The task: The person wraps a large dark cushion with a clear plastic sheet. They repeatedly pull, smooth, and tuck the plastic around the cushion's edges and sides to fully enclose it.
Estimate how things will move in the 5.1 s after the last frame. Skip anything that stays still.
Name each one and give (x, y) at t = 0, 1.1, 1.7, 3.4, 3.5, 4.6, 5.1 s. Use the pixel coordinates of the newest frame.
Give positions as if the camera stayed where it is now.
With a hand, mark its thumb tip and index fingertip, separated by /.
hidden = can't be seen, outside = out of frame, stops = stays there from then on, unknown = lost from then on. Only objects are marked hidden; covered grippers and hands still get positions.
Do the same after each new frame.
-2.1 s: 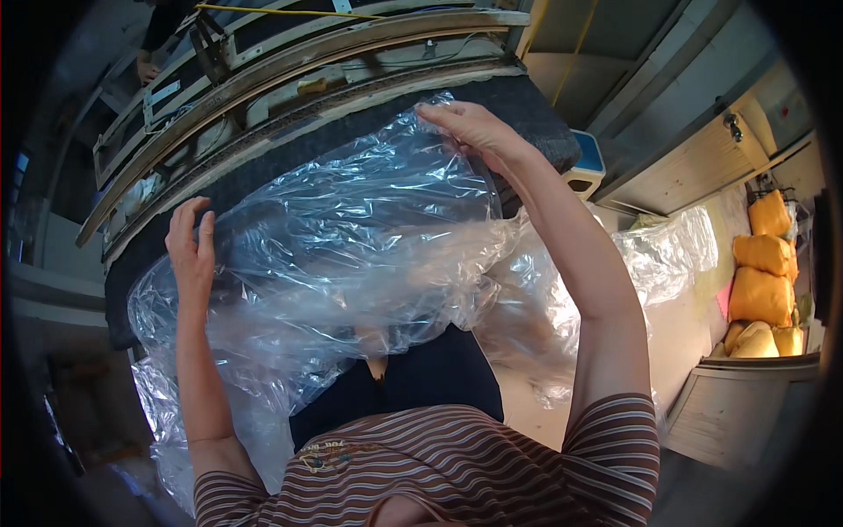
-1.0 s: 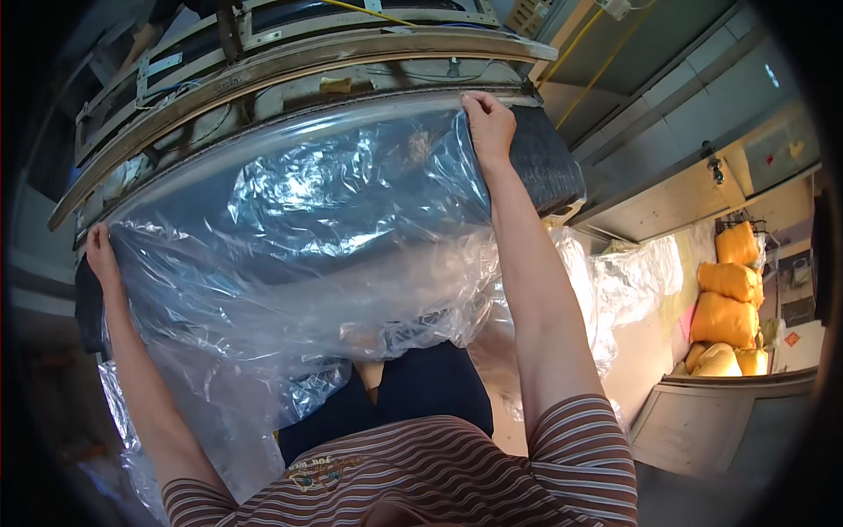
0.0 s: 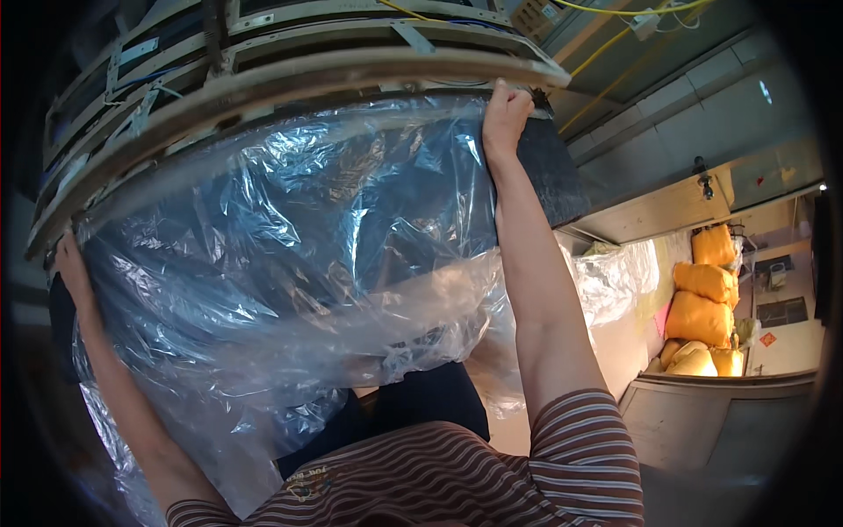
large clear plastic sheet: (303, 257) (358, 328) (335, 454) (356, 250) (347, 258) (410, 229) (408, 229)
left hand: (75, 221)/(80, 231) (423, 335)/(434, 323) (156, 416)/(130, 386) (43, 287)/(38, 285) (42, 283)/(37, 278) (301, 157)/(295, 158) (303, 157)/(294, 157)
right hand: (500, 82)/(507, 96) (514, 193)/(509, 182) (468, 384)/(457, 384) (581, 139)/(585, 125) (593, 143)/(591, 131) (539, 312)/(533, 309) (515, 313)/(517, 319)

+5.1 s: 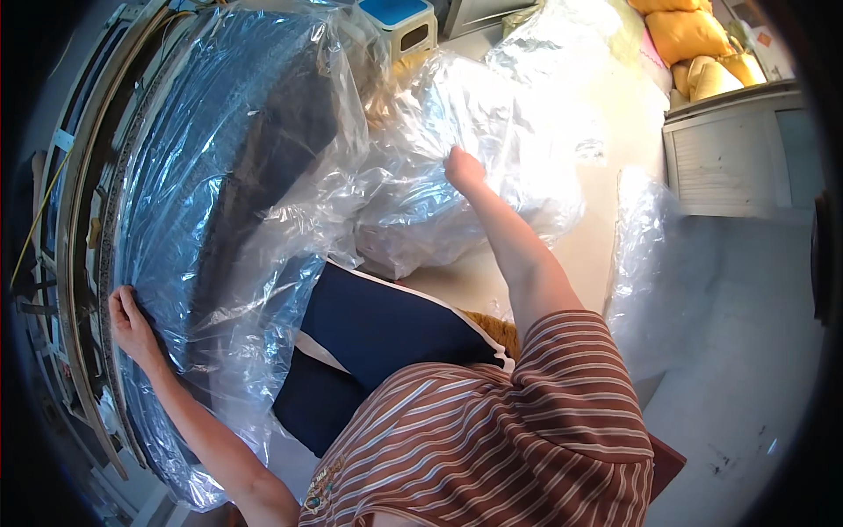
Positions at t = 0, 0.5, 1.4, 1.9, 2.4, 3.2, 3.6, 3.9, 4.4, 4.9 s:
large clear plastic sheet: (237, 217) (236, 229) (248, 233) (392, 175) (387, 224) (187, 359) (254, 425) (229, 453) (220, 442) (211, 471)
left hand: (123, 292)/(127, 291) (123, 287)/(128, 288) (122, 291)/(124, 292) (308, 263)/(259, 202) (211, 356)/(217, 334) (135, 454)/(130, 451) (254, 498)/(245, 495) (257, 495)/(251, 491) (155, 426)/(154, 426) (151, 481)/(152, 482)
right hand: (443, 157)/(455, 159) (459, 147)/(455, 148) (515, 135)/(507, 144) (363, 136)/(360, 133) (332, 187)/(324, 114) outside (182, 460)/(151, 452) (218, 407)/(179, 407) (217, 407)/(178, 406) (183, 431)/(161, 420)

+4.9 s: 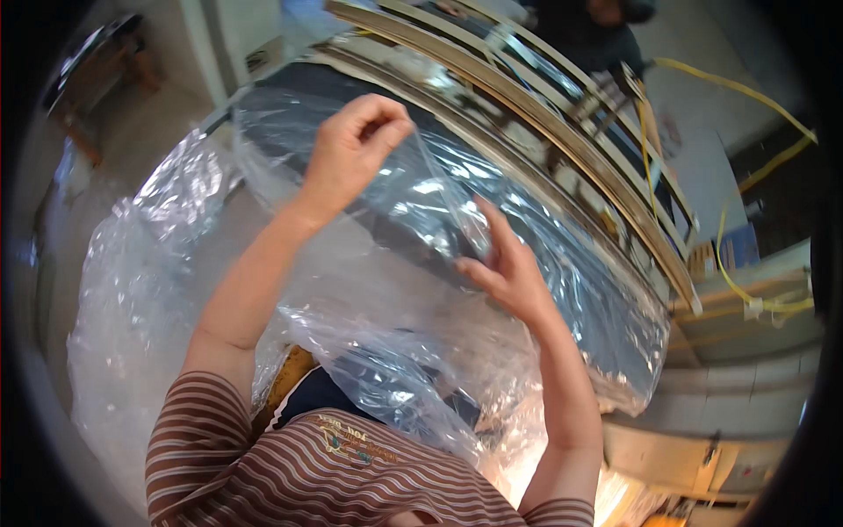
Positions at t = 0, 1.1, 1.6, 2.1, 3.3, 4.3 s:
large clear plastic sheet: (395, 270) (367, 260) (427, 314) (529, 337) (470, 341) (454, 262)
left hand: (402, 129)/(397, 127) (245, 103)/(246, 104) (250, 72)/(248, 71) (242, 61)/(237, 60) (100, 166)/(104, 161) (349, 52)/(346, 52)
right hand: (467, 267)/(474, 228) (528, 304)/(532, 303) (521, 433)/(521, 429) (695, 378)/(697, 378) (616, 294)/(619, 292) (670, 322)/(669, 325)

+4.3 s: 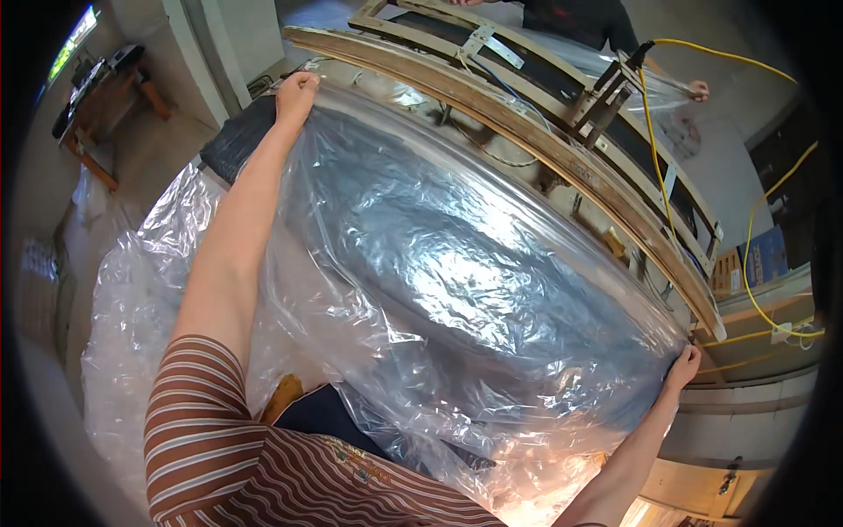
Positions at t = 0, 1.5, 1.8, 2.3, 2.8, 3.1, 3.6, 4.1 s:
large clear plastic sheet: (435, 296) (533, 397) (542, 392) (499, 415) (486, 382) (467, 335) (476, 329) (485, 325)
left hand: (315, 79)/(313, 78) (330, 114)/(337, 100) (428, 228)/(421, 225) (184, 220)/(185, 209) (198, 186)/(210, 174) (307, 107)/(309, 106) (352, 91)/(334, 97) (342, 101)/(333, 101)
right hand: (689, 344)/(687, 347) (640, 402)/(659, 394) (659, 376)/(674, 371) (622, 374)/(634, 362) (685, 329)/(682, 326) (664, 322)/(666, 323) (667, 316)/(675, 327) (673, 316)/(666, 327)

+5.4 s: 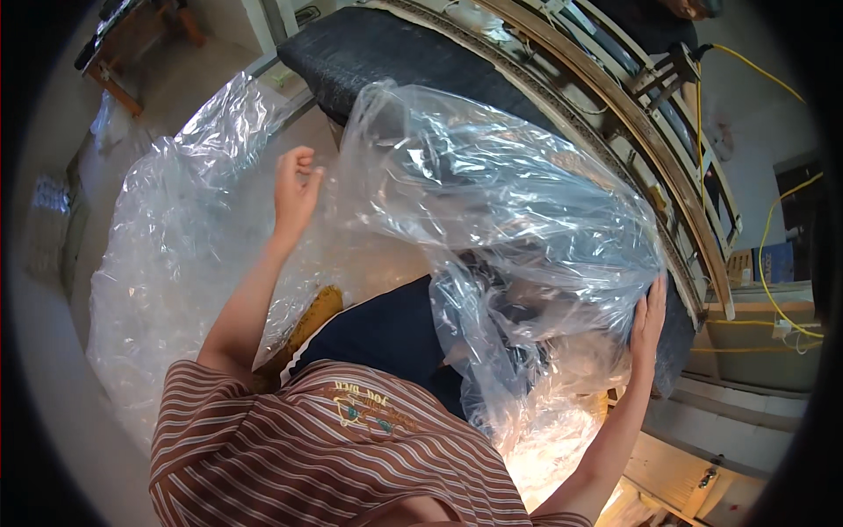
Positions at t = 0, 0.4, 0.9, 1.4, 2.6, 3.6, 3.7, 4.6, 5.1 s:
large clear plastic sheet: (507, 224) (503, 230) (543, 229) (604, 319) (648, 360) (598, 393) (595, 396) (563, 261) (566, 263)
left hand: (328, 176)/(321, 156) (331, 186)/(328, 176) (336, 201)/(353, 173) (507, 396)/(529, 390) (615, 348)/(629, 347) (533, 429)/(532, 432) (535, 419)/(534, 423) (603, 145)/(587, 141) (600, 151)/(583, 146)
right hand: (644, 297)/(657, 275) (542, 290)/(548, 284) (721, 277)/(715, 263) (604, 385)/(631, 342) (611, 366)/(630, 347) (666, 394)/(673, 392) (669, 387)/(675, 385) (663, 229)/(668, 238) (678, 239)/(678, 255)

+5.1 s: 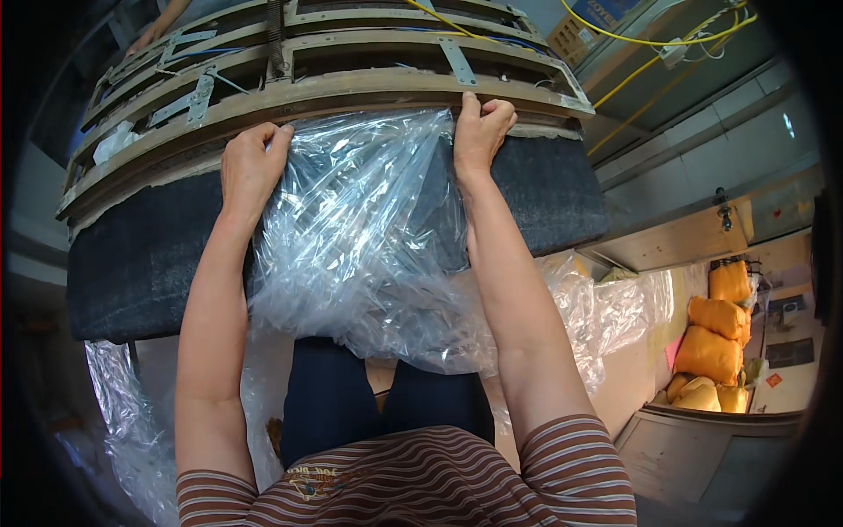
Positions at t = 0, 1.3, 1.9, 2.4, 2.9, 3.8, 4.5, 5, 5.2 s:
large clear plastic sheet: (369, 250) (449, 410) (412, 398) (393, 419) (377, 419) (446, 362) (449, 285) (335, 297) (313, 314)
left hand: (289, 126)/(279, 136) (434, 349)/(459, 337) (402, 324)/(426, 316) (390, 377)/(410, 366) (329, 399)/(344, 400) (76, 254)/(73, 248) (68, 274)/(65, 272) (64, 254)/(64, 254) (81, 246)/(83, 247)
right hand: (470, 94)/(489, 107) (469, 302)/(467, 294) (409, 365)/(410, 351) (415, 390)/(410, 366) (416, 379)/(424, 360) (649, 351)/(649, 350) (592, 178)/(592, 173) (588, 155)/(584, 159) (547, 127)/(547, 115)

